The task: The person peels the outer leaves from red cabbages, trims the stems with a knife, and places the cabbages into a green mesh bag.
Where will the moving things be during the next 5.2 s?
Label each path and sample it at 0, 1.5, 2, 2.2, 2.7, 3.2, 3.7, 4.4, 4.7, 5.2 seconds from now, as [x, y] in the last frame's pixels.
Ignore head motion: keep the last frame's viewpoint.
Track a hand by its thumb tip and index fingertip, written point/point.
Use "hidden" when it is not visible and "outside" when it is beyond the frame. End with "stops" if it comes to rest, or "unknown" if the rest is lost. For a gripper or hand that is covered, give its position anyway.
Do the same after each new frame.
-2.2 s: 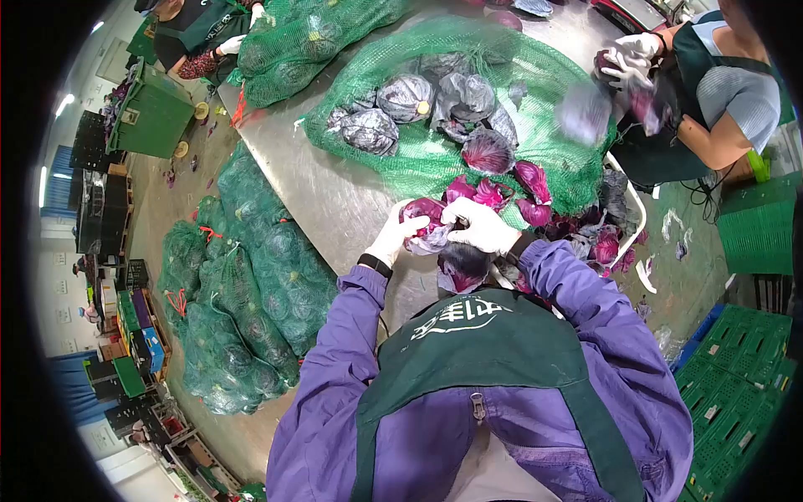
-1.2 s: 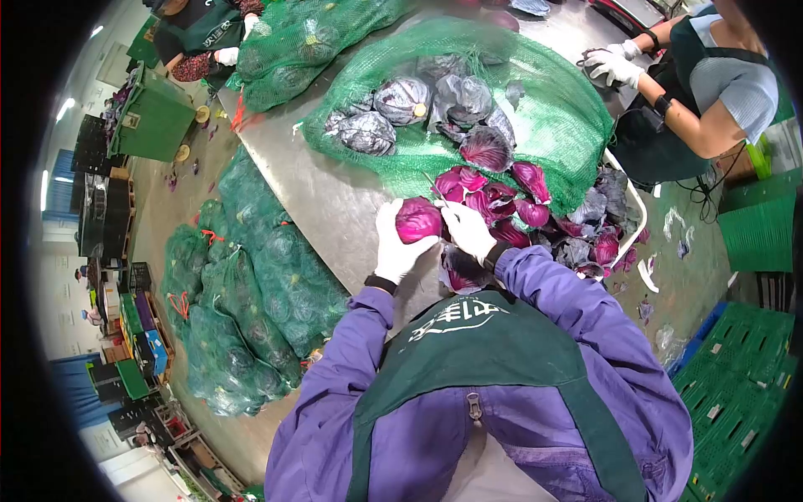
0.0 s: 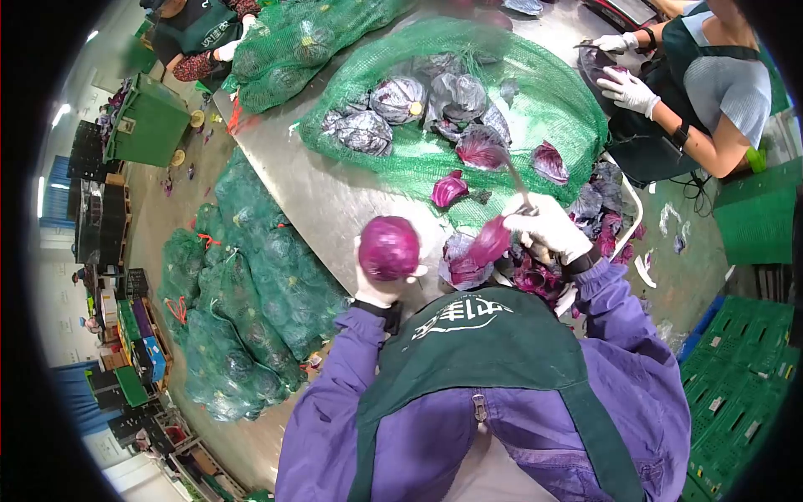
red cabbage: [389, 248] [533, 45] [540, 22] stops
red cabbage: [364, 133] [365, 128] [383, 136] [407, 156] [442, 214] [431, 214] [432, 207] [429, 221] [433, 215] [440, 213]
curved knife: [518, 186] [533, 68] [419, 132] [460, 155] [457, 209] [465, 221] [472, 231] [454, 202] [517, 218] [450, 202]
left hand: [374, 250]/[402, 231] [375, 140]/[344, 114] [396, 166]/[373, 124] [426, 188]/[364, 149] [447, 226]/[418, 198] [441, 222]/[405, 196] [450, 224]/[407, 190] [436, 238]/[410, 201] [423, 222]/[399, 206] [457, 232]/[429, 191]
right hand: [508, 226]/[505, 215] [539, 37]/[517, 46] [398, 140]/[401, 139] [436, 165]/[437, 161] [446, 251]/[456, 205] [550, 192]/[558, 193] [473, 229]/[472, 224] [461, 214]/[452, 197] [510, 221]/[506, 214] [458, 217]/[462, 188]

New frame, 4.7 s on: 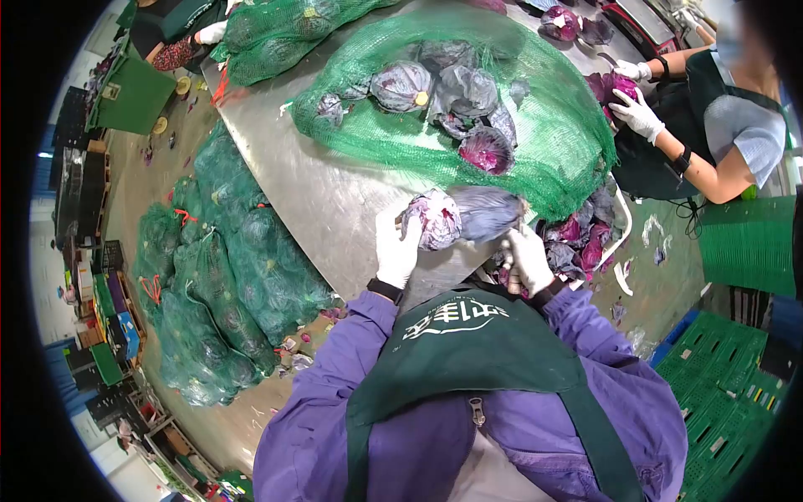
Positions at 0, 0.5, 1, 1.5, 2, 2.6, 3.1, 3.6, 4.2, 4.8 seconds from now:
red cabbage: [433, 220] [440, 218] [426, 241] [412, 242] [418, 252] [426, 252] [413, 267] [419, 267] [426, 251] [433, 236]
curved knife: [517, 228] [451, 207] [460, 212] [469, 217] [418, 236] [435, 216] [455, 216] [474, 217] [435, 244] [470, 241]
left hand: [420, 225]/[395, 204] [455, 238]/[430, 193] [437, 272]/[409, 220] [422, 262]/[403, 218] [432, 277]/[397, 232] [441, 277]/[410, 232] [413, 264]/[386, 251] [417, 262]/[400, 252] [418, 240]/[410, 216] [445, 259]/[412, 217]
right hand: [510, 231]/[506, 222] [459, 224]/[465, 193] [493, 187]/[492, 172] [483, 224]/[486, 199] [429, 253]/[431, 224] [447, 232]/[443, 227] [426, 269]/[432, 237] [466, 238]/[472, 218] [449, 263]/[441, 242] [486, 252]/[483, 231]

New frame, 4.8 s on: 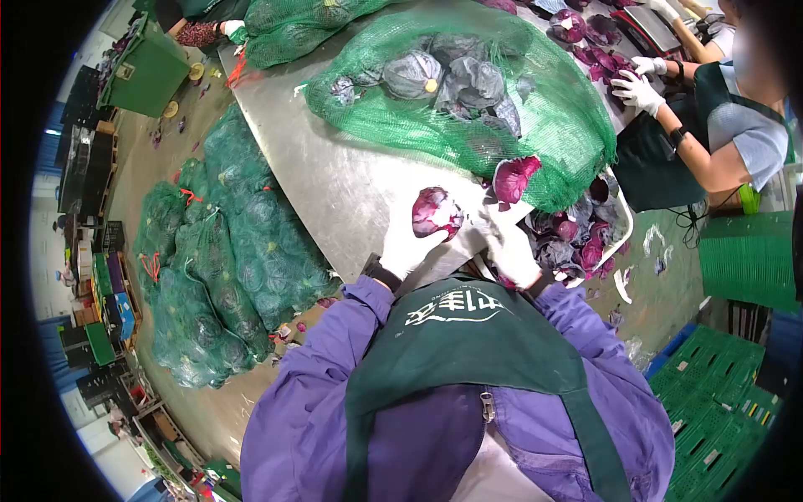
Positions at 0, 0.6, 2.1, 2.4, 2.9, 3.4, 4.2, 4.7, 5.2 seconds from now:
red cabbage: [435, 213] [448, 206] [404, 241] [402, 240] [401, 211] [424, 220] [421, 224] [413, 211] [411, 224]
curved knife: [472, 221] hidden [471, 183] [489, 181] hidden hidden [458, 208] [413, 203] [420, 196]
left hand: [446, 237]/[415, 193] [459, 228]/[436, 186] [419, 263]/[393, 218] [417, 250]/[394, 218] [402, 214]/[385, 188] [413, 231]/[410, 186] [436, 248]/[399, 207] [428, 232]/[397, 192] [423, 248]/[393, 204]
right hand: [487, 233]/[485, 212] [462, 202]/[463, 189] [470, 203]/[472, 199] [484, 196]/[482, 171] [536, 195]/[532, 176] [432, 223]/[442, 174] [452, 237]/[453, 209] [424, 213]/[428, 185] [424, 209]/[427, 187]

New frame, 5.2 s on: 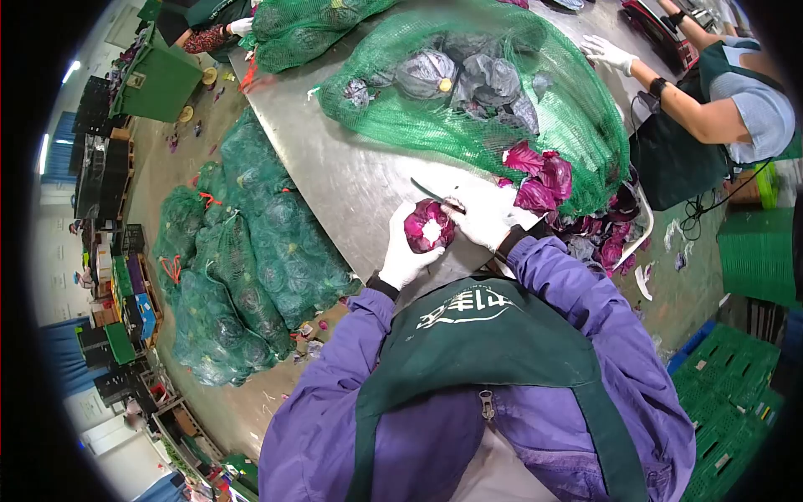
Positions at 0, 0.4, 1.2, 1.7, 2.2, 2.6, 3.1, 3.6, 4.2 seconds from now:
red cabbage: [429, 227] [415, 238] [402, 214] [423, 190] [427, 186] [442, 197] [422, 209] [431, 198] [434, 198]
curved knife: [438, 198] [485, 181] [513, 201] [447, 184] [464, 179] [476, 176] [490, 172] [429, 198] [438, 176]
left hand: [442, 250]/[411, 206] [422, 269]/[393, 221] [417, 236]/[381, 217] [445, 205]/[404, 170] [449, 199]/[412, 170] [456, 217]/[425, 181] [446, 230]/[401, 188] [447, 220]/[415, 178] [448, 222]/[419, 175]
right hand: [442, 211]/[445, 189] [473, 197]/[483, 172] [497, 205]/[497, 191] [450, 199]/[445, 174] [434, 185]/[442, 165] [452, 176]/[456, 178] [474, 171]/[474, 181] [436, 211]/[438, 173] [444, 184]/[441, 170]

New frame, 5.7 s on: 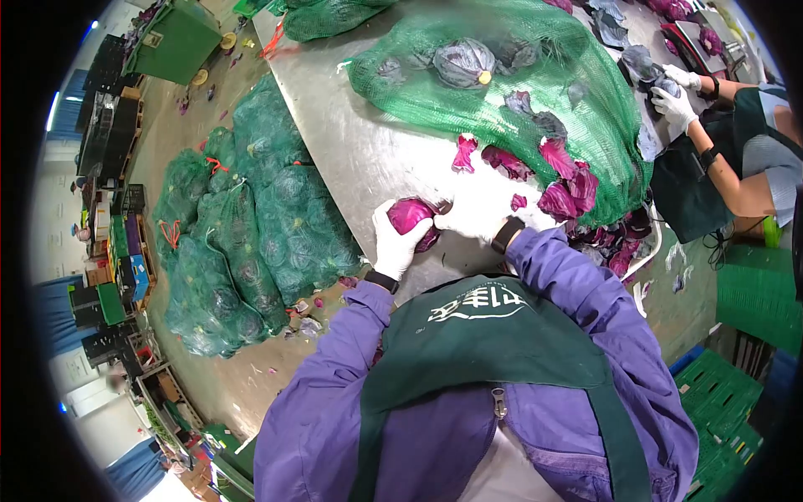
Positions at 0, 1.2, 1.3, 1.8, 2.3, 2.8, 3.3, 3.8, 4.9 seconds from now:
red cabbage: [412, 223] [435, 243] [444, 250] [433, 246] [426, 251] [431, 252] [427, 225] [394, 232] [442, 236]
curved knife: hidden [460, 209] [456, 207] [448, 218] [441, 229] [462, 197] [438, 219] hidden [485, 185]
left hand: [429, 223]/[393, 204] [445, 268]/[422, 220] [450, 272]/[432, 221] [438, 275]/[421, 224] [437, 278]/[414, 235] [440, 273]/[417, 234] [420, 221]/[410, 196] [415, 245]/[420, 217] [422, 198]/[468, 205]
right hand: [433, 221]/[440, 206] [470, 213]/[482, 196] [444, 226]/[456, 204] [506, 208]/[508, 200] [437, 241]/[438, 232] [468, 220]/[472, 218] [451, 243]/[442, 217] [508, 212]/[503, 183] [479, 241]/[476, 222]

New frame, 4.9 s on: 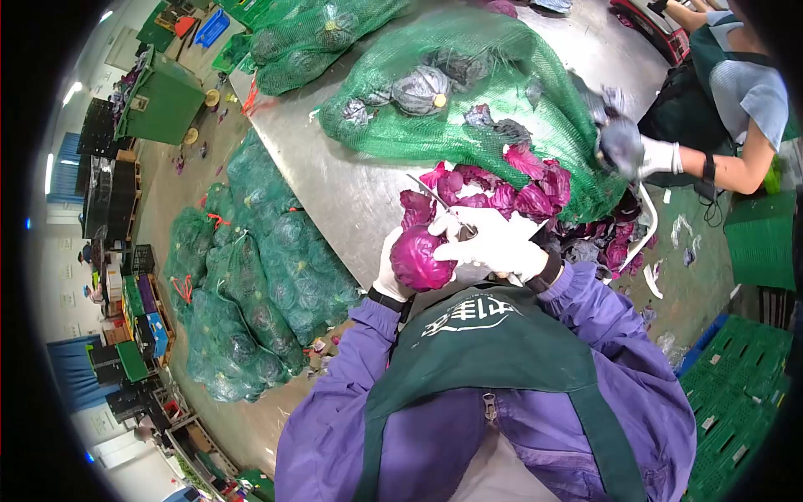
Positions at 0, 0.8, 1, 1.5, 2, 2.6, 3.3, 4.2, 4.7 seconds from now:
red cabbage: [423, 257] [464, 151] [469, 52] outside outside hidden hidden hidden hidden
red cabbage: [420, 90] [420, 90] [420, 90] [465, 97] [483, 135] [466, 252] [467, 253] [455, 241] [458, 238]
curved knife: [439, 203] [501, 129] [497, 75] [487, 31] [580, 187] [507, 260] [500, 236] [484, 228] [479, 214]
left hand: [394, 225]/[438, 224] [422, 177]/[418, 150] [414, 121]/[402, 105] [464, 114]/[446, 63] [464, 139]/[448, 123] [464, 252]/[436, 237] [478, 254]/[445, 221] [462, 242]/[432, 218] [461, 245]/[439, 209]
right hand: [442, 255]/[438, 238] [488, 134]/[475, 140] [494, 32]/[482, 44] [469, 41]/[467, 36] [579, 203]/[583, 190] [513, 265]/[508, 241] [501, 259]/[503, 241] [498, 233]/[495, 221] [475, 223]/[478, 202]

